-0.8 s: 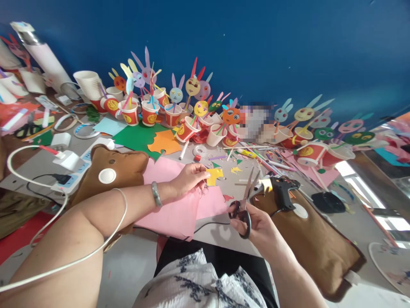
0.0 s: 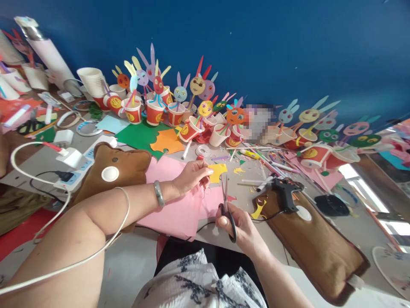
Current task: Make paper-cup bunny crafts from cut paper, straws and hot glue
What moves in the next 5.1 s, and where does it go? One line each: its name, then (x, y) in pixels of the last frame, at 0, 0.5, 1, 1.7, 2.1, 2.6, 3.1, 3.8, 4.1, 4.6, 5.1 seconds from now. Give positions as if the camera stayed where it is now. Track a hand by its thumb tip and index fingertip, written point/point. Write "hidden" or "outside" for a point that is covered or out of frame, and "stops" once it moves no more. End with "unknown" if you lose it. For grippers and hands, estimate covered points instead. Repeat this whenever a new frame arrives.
black-handled scissors: (226, 210) (223, 203) (222, 203) (222, 202) (226, 200) (237, 179) (236, 176) (231, 191) (231, 191) (231, 191) (234, 187)
small yellow paper piece: (217, 173) (218, 176) (218, 177) (218, 177) (217, 178) (219, 176) (220, 184) (217, 171) stops
left hand: (215, 170)/(206, 174) (218, 174)/(207, 177) (218, 175)/(208, 177) (217, 175)/(208, 177) (219, 174)/(210, 177) (221, 175)/(212, 177) (227, 187)/(215, 188) (219, 173)/(212, 175) stops
right hand: (218, 216)/(222, 222) (217, 208)/(218, 221) (215, 205)/(217, 221) (214, 203)/(218, 223) (219, 200)/(221, 220) (221, 184)/(223, 193) (222, 183)/(226, 186) (220, 202)/(236, 202) (221, 202)/(234, 203) (222, 201)/(235, 205) (222, 192)/(234, 202)

